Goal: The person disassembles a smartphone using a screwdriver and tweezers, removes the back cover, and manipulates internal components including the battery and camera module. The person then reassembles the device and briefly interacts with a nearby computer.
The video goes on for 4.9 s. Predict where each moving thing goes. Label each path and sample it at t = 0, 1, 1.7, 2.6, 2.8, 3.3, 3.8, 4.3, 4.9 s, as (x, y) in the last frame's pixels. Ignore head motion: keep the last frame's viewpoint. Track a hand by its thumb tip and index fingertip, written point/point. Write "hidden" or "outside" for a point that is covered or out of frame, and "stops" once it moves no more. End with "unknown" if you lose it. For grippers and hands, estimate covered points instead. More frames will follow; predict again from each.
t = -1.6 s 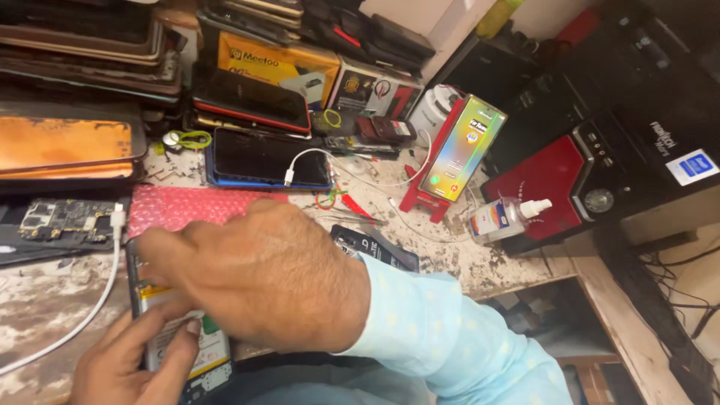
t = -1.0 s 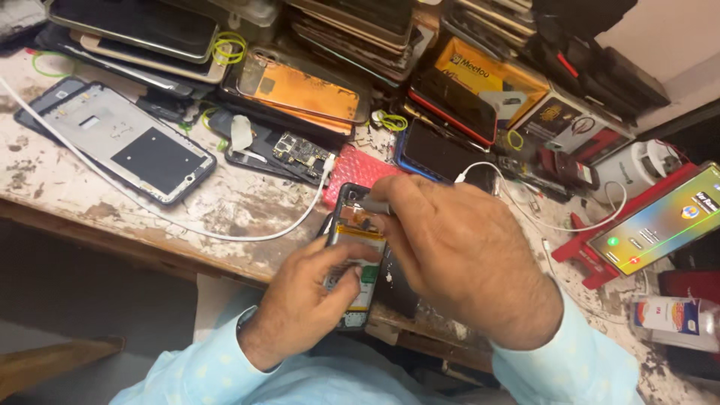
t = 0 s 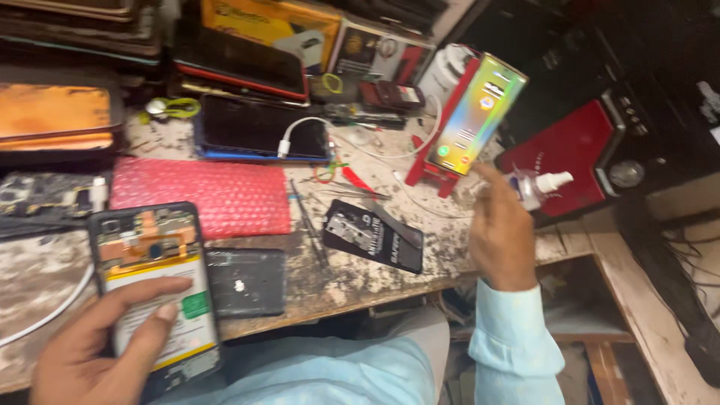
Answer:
opened smartphone with exposed battery: (155, 301) (141, 323) (31, 337) (128, 262) (134, 265) (150, 247) (165, 236) (170, 235) (158, 254)
silver precision screwdriver: hidden hidden (336, 234) (280, 234) (256, 240) (253, 224) (257, 221) (255, 224) (238, 193)
left hand: (171, 312)/(181, 287) (155, 328)/(163, 307) (40, 360)/(44, 325) (146, 273)/(157, 255) (155, 274)/(167, 253) (174, 257)/(182, 239) (183, 244)/(192, 237) (183, 245)/(191, 240) (163, 265)/(177, 236)
right hand: (484, 196)/(478, 163) (478, 200)/(470, 161) (351, 223)/(347, 189) (276, 242)/(299, 208) (255, 247)/(278, 210) (255, 232)/(275, 195) (257, 229)/(277, 193) (253, 237)/(268, 201) (232, 205)/(252, 178)

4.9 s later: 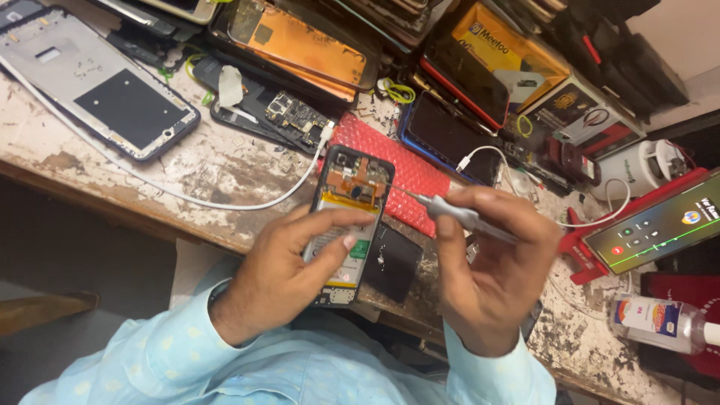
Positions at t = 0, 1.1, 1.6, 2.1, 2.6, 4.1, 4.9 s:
opened smartphone with exposed battery: (347, 227) (287, 257) (250, 272) (229, 282) (192, 298) (94, 358) (16, 386)
silver precision screwdriver: (459, 215) (363, 214) (294, 230) (267, 234) (226, 251) (16, 331) outside
left hand: (347, 239)/(368, 219) (284, 270)/(314, 247) (247, 289)/(279, 264) (221, 302)/(254, 277) (188, 316)/(221, 291) (86, 380)/(126, 351) outside/(52, 384)
right hand: (441, 221)/(487, 210) (356, 217)/(375, 197) (298, 250)/(299, 216) (273, 249)/(300, 242) (230, 268)/(253, 255) (30, 334)/outside outside

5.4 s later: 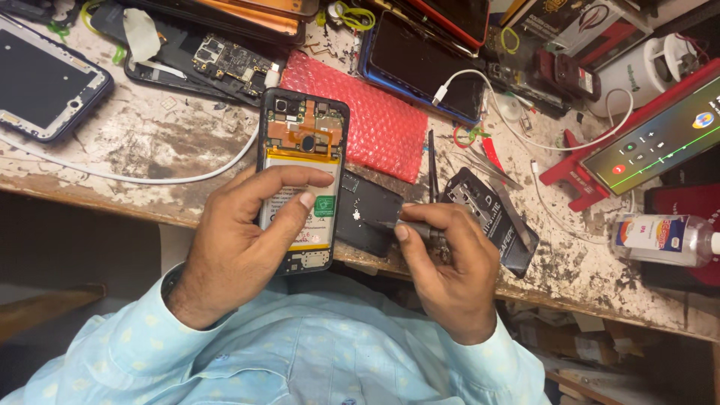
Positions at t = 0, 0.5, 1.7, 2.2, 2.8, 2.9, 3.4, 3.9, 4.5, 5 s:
opened smartphone with exposed battery: (299, 182) (297, 188) (289, 201) (282, 212) (285, 222) (284, 224) (287, 233) (406, 218) (381, 308) (321, 262)
silver precision screwdriver: (414, 228) (408, 219) (372, 238) (367, 253) (430, 258) (420, 259) (393, 272) (562, 327) (542, 302) (418, 228)
left hand: (307, 196)/(325, 180) (315, 208)/(327, 190) (300, 221)/(306, 214) (298, 239)/(301, 166) (288, 236)/(245, 125) (296, 237)/(299, 181) (303, 255)/(307, 243) (353, 277)/(384, 246) (375, 311)/(400, 208) (319, 272)/(319, 193)
right hand: (403, 227)/(414, 211) (400, 227)/(418, 205) (361, 248)/(379, 234) (364, 266)/(386, 257) (422, 264)/(440, 250) (411, 265)/(428, 248) (386, 283)/(401, 267) (557, 335)/(586, 329) (534, 312)/(567, 293) (406, 225)/(424, 210)

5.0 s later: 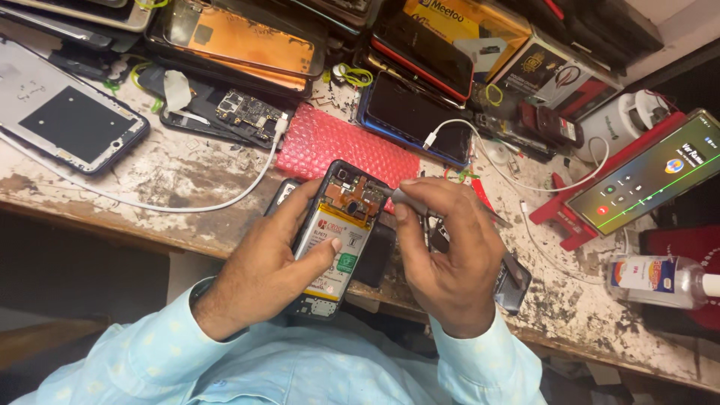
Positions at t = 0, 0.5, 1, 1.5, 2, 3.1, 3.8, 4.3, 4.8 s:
opened smartphone with exposed battery: (338, 240) (333, 236) (328, 239) (320, 242) (317, 246) (325, 251) (327, 249) (321, 249) (325, 245)
silver precision screwdriver: (409, 202) (397, 192) (392, 193) (380, 187) (385, 192) (398, 209) (385, 201) (371, 205) (372, 195)
left hand: (336, 245)/(337, 187) (332, 241)/(332, 181) (325, 245)/(325, 180) (318, 249)/(319, 182) (314, 252)/(316, 188) (327, 255)/(330, 199) (330, 252)/(332, 195) (323, 253)/(326, 195) (325, 247)/(327, 189)
right hand: (402, 203)/(413, 187) (393, 196)/(399, 184) (379, 195)/(399, 175) (367, 211)/(384, 161) (373, 199)/(391, 152) (408, 222)/(412, 210) (391, 213)/(394, 203) (373, 211)/(379, 198) (383, 210)/(375, 188)

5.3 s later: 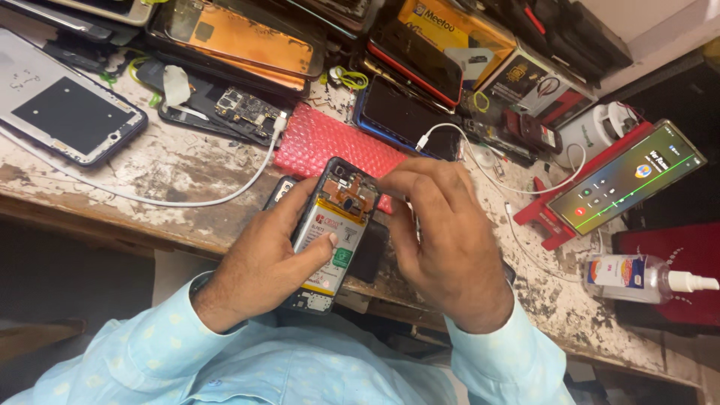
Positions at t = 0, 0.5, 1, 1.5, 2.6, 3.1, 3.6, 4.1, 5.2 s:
opened smartphone with exposed battery: (330, 236) (338, 233) (349, 291) (361, 297) (348, 294) (349, 297) (347, 291) (347, 285) (364, 283)
silver precision screwdriver: (382, 185) (414, 193) (420, 265) (428, 274) (400, 253) (414, 258) (415, 252) (409, 241) (445, 270)
left hand: (331, 241)/(331, 185) (340, 236)/(341, 182) (340, 282)/(360, 258) (359, 282)/(380, 264) (352, 298)/(362, 253) (353, 302)/(365, 250) (348, 296)/(359, 249) (349, 288)/(358, 243) (368, 284)/(376, 234)
right hand: (394, 208)/(389, 181) (419, 207)/(420, 196) (414, 270)/(421, 256) (416, 274)/(423, 260) (398, 262)/(406, 252) (395, 275)/(427, 233) (392, 263)/(434, 212) (416, 271)/(413, 252) (455, 284)/(465, 271)

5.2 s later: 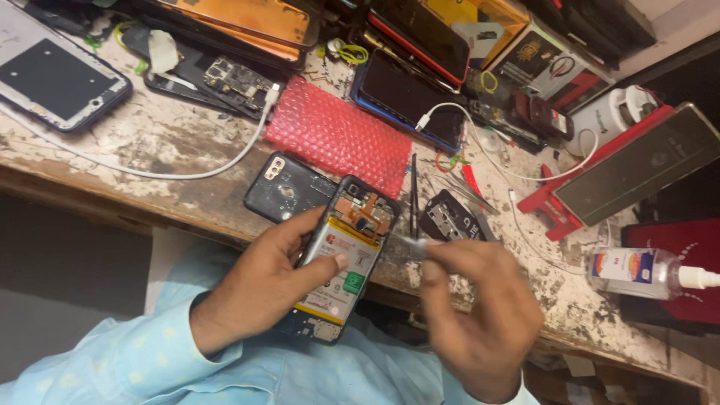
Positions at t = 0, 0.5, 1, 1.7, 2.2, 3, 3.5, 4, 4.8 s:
opened smartphone with exposed battery: (341, 260) (335, 261) (332, 264) (329, 258) (327, 250) (328, 246) (313, 248) (326, 273) (321, 254)
silver precision screwdriver: (422, 247) (371, 242) (362, 240) (368, 245) (359, 233) (359, 220) (421, 221) (420, 246) (401, 251)
left hand: (344, 261)/(357, 211) (339, 266)/(351, 217) (334, 270)/(347, 221) (331, 264)/(343, 216) (325, 258)/(336, 211) (329, 250)/(342, 204) (318, 245)/(333, 210) (325, 260)/(348, 231) (323, 259)/(333, 210)
right hand: (432, 263)/(441, 248) (375, 255)/(376, 237) (364, 261)/(371, 235) (349, 254)/(376, 205) (365, 232)/(367, 201) (362, 251)/(367, 222) (430, 237)/(434, 221) (410, 247)/(414, 234) (401, 263)/(410, 252)

